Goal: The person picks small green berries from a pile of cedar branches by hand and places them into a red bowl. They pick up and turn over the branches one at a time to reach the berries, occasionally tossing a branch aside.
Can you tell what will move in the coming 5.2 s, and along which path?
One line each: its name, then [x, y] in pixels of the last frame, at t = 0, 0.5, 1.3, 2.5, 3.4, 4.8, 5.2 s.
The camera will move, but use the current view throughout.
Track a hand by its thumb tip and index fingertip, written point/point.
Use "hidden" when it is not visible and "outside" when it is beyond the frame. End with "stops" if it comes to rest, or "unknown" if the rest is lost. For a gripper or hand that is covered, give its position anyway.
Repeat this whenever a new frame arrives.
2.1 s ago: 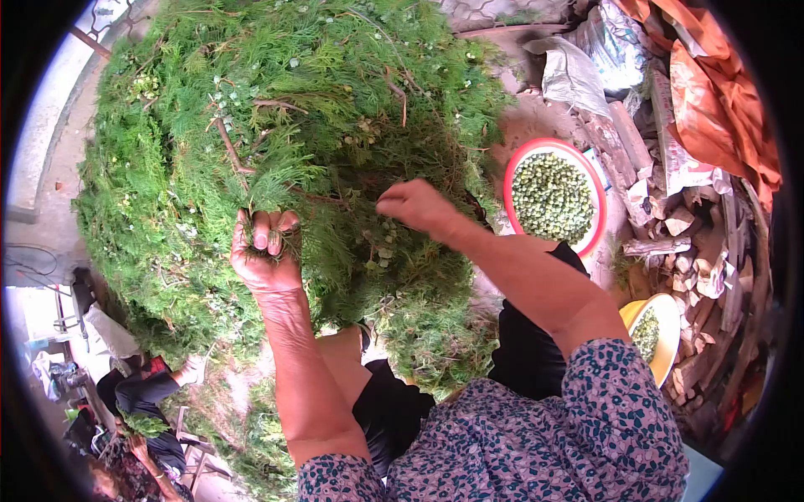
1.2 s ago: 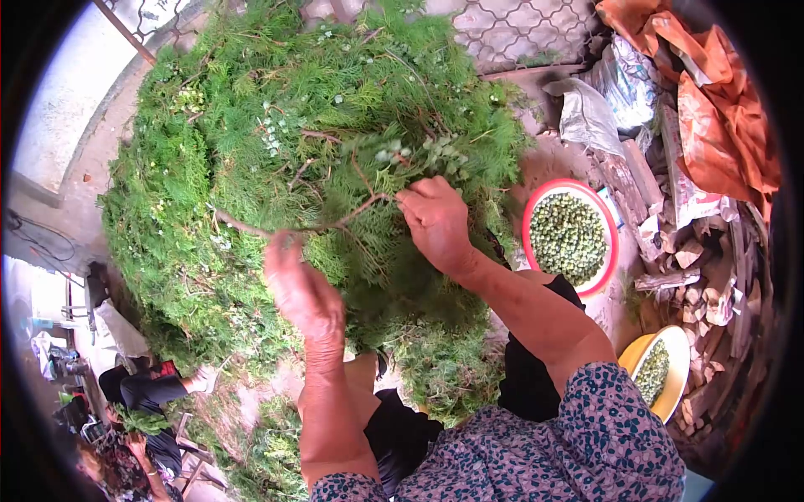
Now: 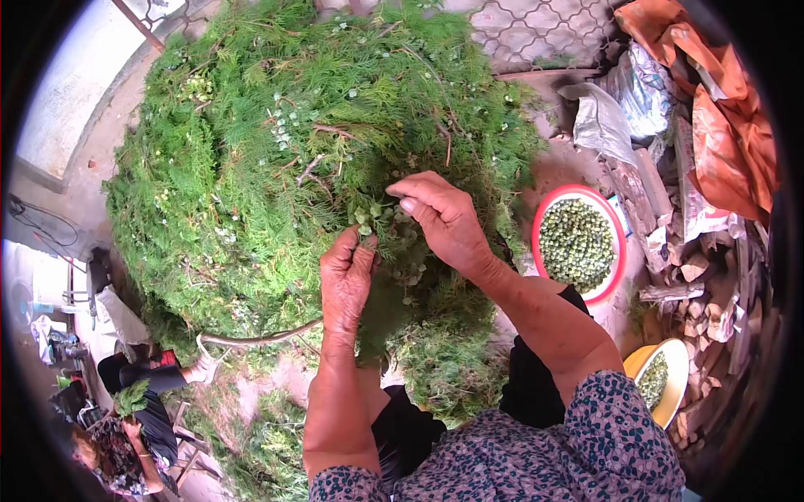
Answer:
forked cedar branch with berries: [377, 264] [391, 265] [399, 261] [405, 259] [413, 262] [408, 270] [410, 271]
handful of green berries: hidden hidden [419, 209] [428, 205] [489, 178] [553, 195] hidden
left hand: [376, 241]/[376, 232] [391, 248]/[389, 233] [406, 238]/[402, 243] [405, 236]/[409, 235] [389, 232]/[391, 228] [377, 222]/[371, 228] [345, 226]/[343, 256]
right hand: [406, 203]/[396, 190] [407, 226]/[390, 213] [416, 205]/[415, 195] [432, 184]/[421, 183] [507, 159]/[481, 161] [567, 178]/[553, 183] [549, 179]/[541, 182]

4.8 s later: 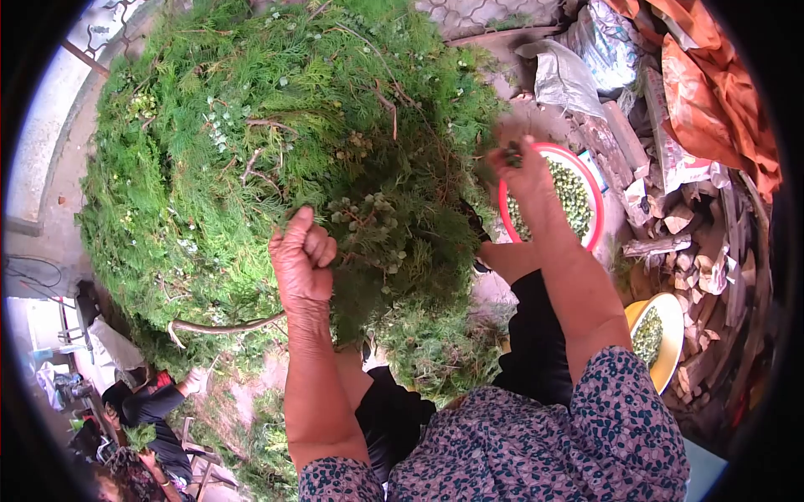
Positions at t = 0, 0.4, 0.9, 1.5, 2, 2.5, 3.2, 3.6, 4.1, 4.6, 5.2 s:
forked cedar branch with berries: [345, 257] [349, 257] [348, 262] [333, 230] [317, 219] [280, 205] [287, 203] [282, 203] [285, 202] [282, 199] [301, 208]
left hand: [308, 211]/[304, 218] [277, 220]/[279, 252] [330, 265]/[339, 263] [314, 235]/[308, 239] [328, 232]/[330, 228] [270, 221]/[265, 225] [282, 219]/[281, 206] [272, 223]/[271, 215] [279, 221]/[279, 216] [284, 217]/[279, 210] [303, 215]/[294, 221]
right hand: [525, 135]/[511, 142] [504, 138]/[497, 143] [348, 230]/[357, 246] [340, 202]/[333, 203] [329, 216]/[317, 211] [344, 156]/[337, 167] [314, 184]/[316, 174] [343, 153]/[338, 140] [314, 179]/[323, 174] [328, 179]/[325, 169] [327, 179]/[315, 169]

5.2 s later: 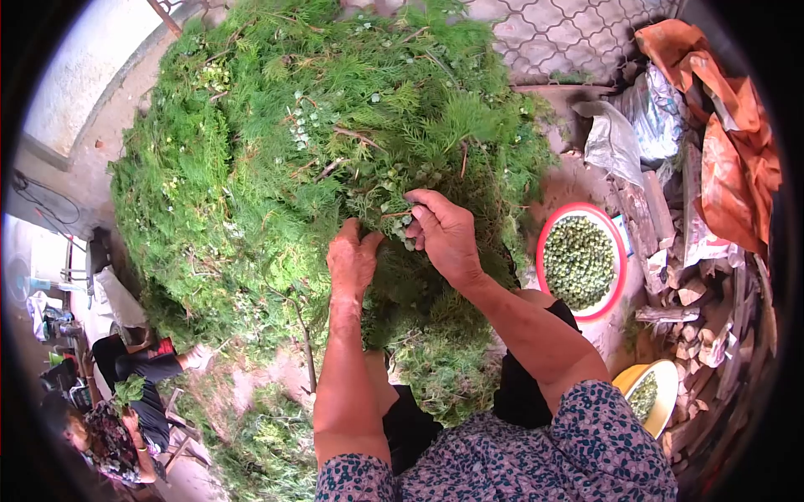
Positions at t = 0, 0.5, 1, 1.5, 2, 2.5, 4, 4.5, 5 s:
forked cedar branch with berries: [374, 226] [388, 217] [397, 212] [383, 218] [375, 225] [377, 228] [380, 232] [391, 259] [427, 365]
handful of green berries: hidden hidden [458, 206] [451, 210] [431, 221] [413, 231] [438, 237] [518, 308] hidden
left hand: [376, 233]/[365, 236] [385, 219]/[386, 230] [394, 222]/[388, 234] [376, 230]/[361, 240] [380, 241]/[367, 228] [381, 247]/[372, 228] [374, 239]/[361, 243] [383, 287]/[362, 309] [433, 407]/[411, 422]
right hand: [417, 209]/[406, 197] [440, 196]/[430, 182] [460, 183]/[449, 173] [451, 197]/[442, 194] [435, 211]/[440, 193] [411, 236]/[408, 217] [426, 242]/[425, 226] [516, 296]/[513, 279] [460, 418]/[470, 389]

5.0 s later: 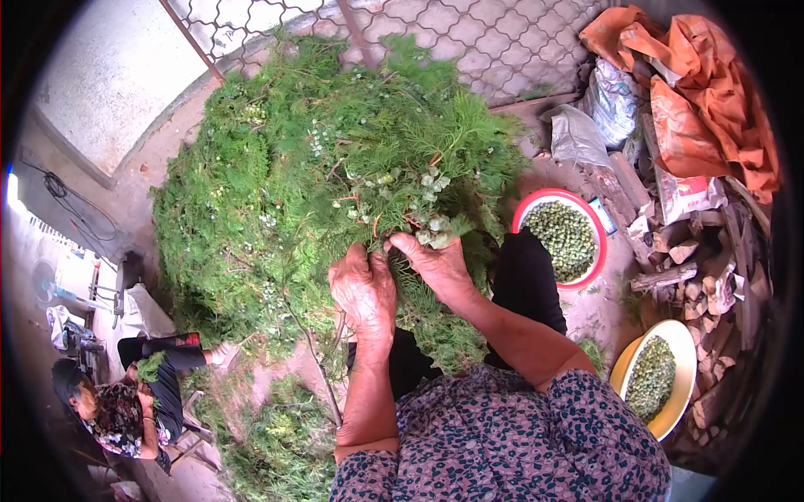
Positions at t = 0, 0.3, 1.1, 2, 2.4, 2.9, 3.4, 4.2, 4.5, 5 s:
forked cedar branch with berries: [381, 230] [381, 242] [378, 270] [433, 297] [433, 308] [433, 308] [438, 297] stops
handful of green berries: hidden hidden [444, 286] [466, 292] [474, 287] [503, 286] [490, 287] [495, 288] [473, 303] [480, 295]
left hand: [380, 246]/[368, 260] [375, 262]/[364, 262] [369, 270]/[359, 287] [446, 318]/[437, 297] [374, 304]/[370, 298] [455, 335]/[464, 331] [456, 320]/[454, 305] [462, 320]/[457, 312] stops
right hand: [393, 239]/[398, 222] [404, 261]/[406, 268] [434, 292]/[424, 282] [458, 302]/[449, 291] [463, 296]/[456, 293] [500, 270]/[494, 271] [482, 282]/[477, 280] [487, 268]/[481, 272] [463, 319]/[462, 298] [463, 300]/[464, 302]

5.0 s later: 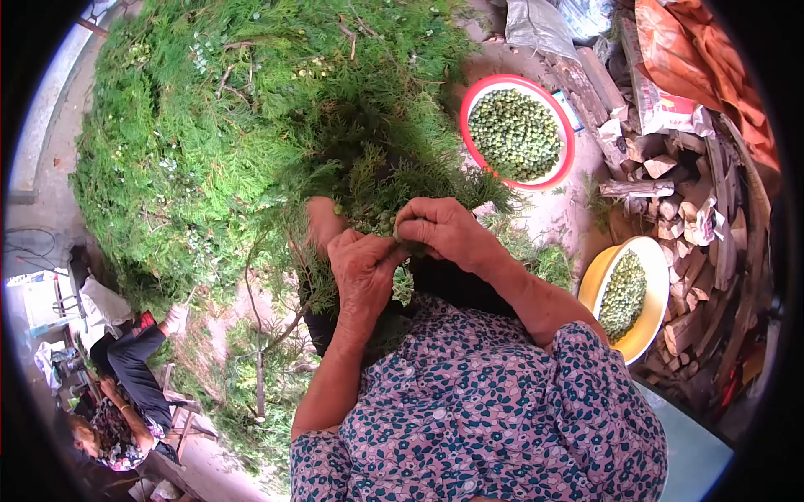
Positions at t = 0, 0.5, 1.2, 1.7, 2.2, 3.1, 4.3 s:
forked cedar branch with berries: [364, 226] [367, 222] [362, 224] [362, 222] [359, 224] [379, 214] [352, 229]
left hand: [409, 253]/[397, 246] [401, 250]/[393, 243] [391, 248]/[385, 239] [385, 240]/[380, 230] [387, 245]/[375, 225] [370, 242]/[364, 232] [370, 244]/[353, 218]
right hand: [401, 234]/[403, 233] [416, 223]/[408, 218] [423, 196]/[410, 195] [418, 202]/[403, 201] [399, 228]/[392, 223] [591, 108]/[574, 112] [392, 209]/[390, 214]

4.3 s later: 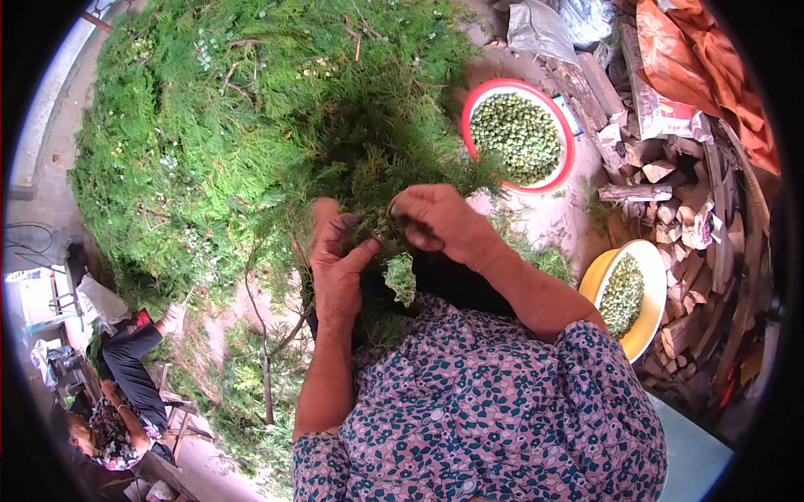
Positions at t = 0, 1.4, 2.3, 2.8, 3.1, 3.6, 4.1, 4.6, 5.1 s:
forked cedar branch with berries: [358, 230] [385, 207] [380, 226] [370, 228] [370, 229] [366, 230] stops
left hand: [376, 245]/[359, 219] [383, 249]/[373, 213] [364, 249]/[369, 240] [381, 262]/[365, 244] [397, 256]/[387, 249] [403, 246]/[396, 245] stops
right hand: [399, 210]/[397, 215] [409, 248]/[405, 242] [557, 135]/[577, 131] [578, 134]/[584, 132] [463, 144]/[455, 134] [408, 227]/[402, 210] [421, 215]/[418, 204] [418, 213]/[411, 199] [407, 235]/[397, 218]

